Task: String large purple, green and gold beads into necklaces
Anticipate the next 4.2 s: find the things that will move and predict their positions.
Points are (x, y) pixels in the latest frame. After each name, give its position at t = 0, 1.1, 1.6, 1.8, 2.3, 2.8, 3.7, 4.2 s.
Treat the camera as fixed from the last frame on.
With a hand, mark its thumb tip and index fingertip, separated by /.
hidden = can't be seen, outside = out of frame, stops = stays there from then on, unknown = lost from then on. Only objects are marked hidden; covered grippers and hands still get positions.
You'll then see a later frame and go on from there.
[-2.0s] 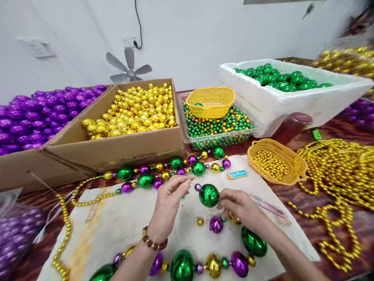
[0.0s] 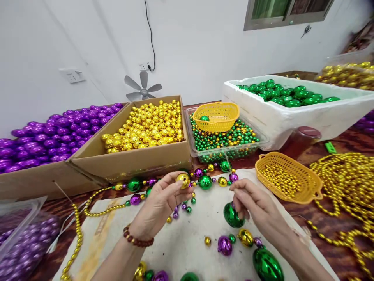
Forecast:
long beading needle: (231, 174) (205, 203) (205, 204) (205, 204) (200, 186) (222, 185) (214, 190) (205, 201)
unfinished large-bead necklace: (190, 278) outside outside outside outside outside outside outside
large green bead: (234, 215) (223, 219) (221, 220) (221, 219) (218, 217) (224, 215) (220, 222) (218, 227)
medium gold bead: (183, 181) (182, 177) (181, 178) (183, 178) (206, 194) (230, 202) (223, 203) (216, 214)
left hand: (183, 183)/(186, 175) (177, 173)/(183, 170) (175, 173)/(182, 168) (177, 175)/(183, 168) (201, 190)/(206, 180) (190, 204)/(195, 201) (188, 211)/(191, 210) (182, 182)/(186, 179)
right hand: (238, 190)/(232, 192) (223, 220)/(220, 228) (221, 221)/(219, 229) (221, 221)/(218, 228) (219, 211)/(213, 210) (235, 214)/(232, 218) (230, 214)/(228, 220) (228, 224)/(224, 232)

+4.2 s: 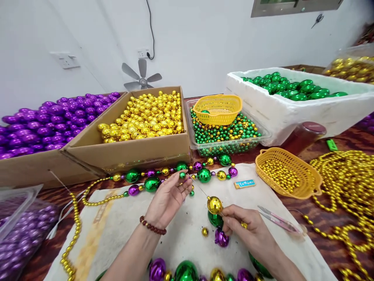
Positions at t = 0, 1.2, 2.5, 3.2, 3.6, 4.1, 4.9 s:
long beading needle: (204, 193) (204, 184) (197, 191) (195, 189) (194, 189) (201, 189) (217, 185)
large green bead: (216, 219) (215, 214) (213, 217) (213, 217) (213, 217) (211, 212) (225, 209)
medium gold bead: (214, 205) (217, 200) (213, 203) (212, 204) (211, 204) (210, 199) (227, 200)
small green bead: (182, 176) (209, 189) (202, 194) (201, 194) (201, 195) (201, 189) (221, 190)
medium purple bead: hidden hidden (174, 179) (176, 169) (177, 170) (193, 179) (214, 180)
left hand: (180, 174)/(185, 170) (169, 193)/(173, 190) (169, 176)/(171, 167) (172, 170)/(176, 161) (174, 170)/(176, 160) (191, 181)/(192, 167) (181, 187)/(184, 187)
right hand: (226, 215)/(221, 223) (226, 211)/(222, 213) (223, 213)/(218, 218) (223, 214)/(218, 219) (221, 214)/(218, 219) (218, 209)/(215, 213) (233, 205)/(231, 210)

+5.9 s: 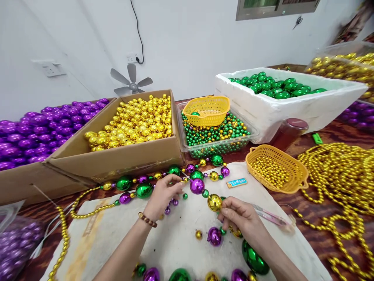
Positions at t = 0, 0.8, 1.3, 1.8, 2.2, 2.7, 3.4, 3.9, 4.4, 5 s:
long beading needle: (202, 190) (198, 195) (200, 188) (207, 180) (214, 172) (224, 161) (252, 147) (278, 127) (342, 79) (200, 123)
unfinished large-bead necklace: (180, 276) outside outside outside outside outside outside outside outside outside
large green bead: (223, 201) (221, 202) (215, 210) (221, 199) (227, 211) (227, 210) (225, 212) (228, 211) (228, 219) (201, 229)
medium gold bead: (214, 202) (214, 204) (212, 200) (210, 195) (205, 207) (219, 210) (226, 198) (226, 192) (208, 208) (181, 230)
small green bead: (206, 193) (203, 197) (203, 191) (207, 185) hidden hidden hidden hidden hidden hidden
medium purple bead: (197, 186) (193, 191) (196, 184) (205, 175) (211, 189) (223, 188) (236, 181) (234, 179) (207, 201) (170, 231)
small gold bead: hidden (175, 178) (188, 175) hidden hidden hidden (243, 170) hidden hidden hidden
left hand: (184, 183)/(184, 184) (173, 176)/(177, 172) (187, 174)/(192, 168) (204, 160)/(207, 158) (214, 174)/(210, 163) (228, 170)/(229, 173) (246, 165)/(245, 171) (245, 164)/(245, 166) (255, 164)/(267, 159) (170, 217)/(175, 214)
right hand: (221, 208)/(222, 215) (222, 209)/(222, 219) (218, 206)/(219, 211) (224, 189)/(223, 193) (211, 172)/(210, 174) (222, 149)/(224, 156) (248, 151)/(246, 150) (250, 152)/(247, 153) (325, 85)/(324, 99) (189, 159)/(190, 166)

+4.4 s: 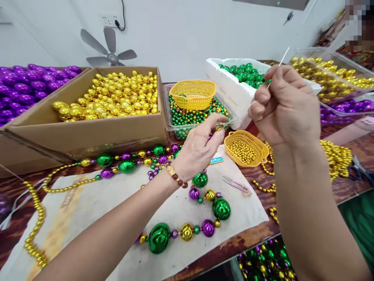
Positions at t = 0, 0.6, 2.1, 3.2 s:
long beading needle: (280, 62) (179, 90) (146, 111) (141, 142)
unfinished large-bead necklace: (187, 232) (149, 253) (142, 257) (144, 253)
large green bead: (200, 179) (178, 190) stops
medium gold bead: (178, 183) (142, 207) stops
medium purple bead: (183, 170) (151, 193) (119, 213) (119, 213)
small gold bead: hidden hidden (136, 201) (112, 211)
left hand: (223, 132)/(232, 129) (151, 181)/(156, 180) (133, 199)/(138, 199) (104, 210)/(108, 214)
right hand: (271, 67)/(270, 79) (169, 122)/(169, 130) (149, 140)/(148, 140) (149, 165)/(143, 169)

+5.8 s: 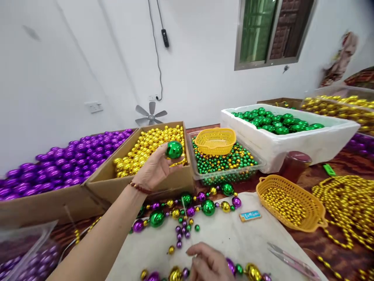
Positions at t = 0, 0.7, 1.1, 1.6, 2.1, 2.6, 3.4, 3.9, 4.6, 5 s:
long beading needle: hidden (164, 238) (156, 257) (155, 257) (158, 259) (153, 259) (181, 209) (178, 215) (149, 246) (149, 244)
large green bead: (174, 150) (137, 229) (131, 223) (132, 223) (131, 234) (129, 237) (185, 228) (183, 237) (160, 263) (160, 260)
left hand: (169, 147)/(174, 146) (128, 224)/(138, 215) (120, 218)/(135, 213) (120, 220)/(136, 213) (117, 232)/(132, 218) (113, 237)/(128, 217) (166, 240)/(170, 242) (175, 240)/(177, 237) (131, 229)/(132, 224) (134, 228)/(138, 218)

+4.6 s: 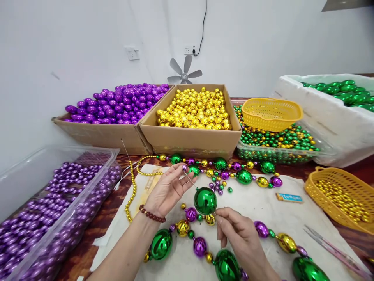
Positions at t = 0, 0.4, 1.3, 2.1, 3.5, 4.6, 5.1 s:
long beading needle: (195, 186) (195, 184) (225, 158) (250, 149) (212, 166) (196, 183) (191, 189)
unfinished large-bead necklace: (227, 266) (226, 266) (232, 271) (232, 268) (229, 262) (241, 220) (202, 243)
large green bead: (205, 201) (206, 198) (213, 190) (194, 190) (179, 196) stops
small purple bead: (185, 168) (187, 167) hidden hidden hidden (186, 187) (186, 187)
left hand: (183, 168)/(183, 165) (187, 168)/(187, 162) (221, 167)/(225, 174) (209, 179)/(210, 184) (181, 180)/(182, 178) (196, 115)/(196, 112) (173, 156)/(180, 153)
right hand: (218, 216)/(212, 221) (218, 214)/(213, 220) (228, 172)/(224, 170) (238, 158)/(239, 160) (211, 185)/(208, 189) (205, 203)/(197, 204) (203, 208)/(196, 212)

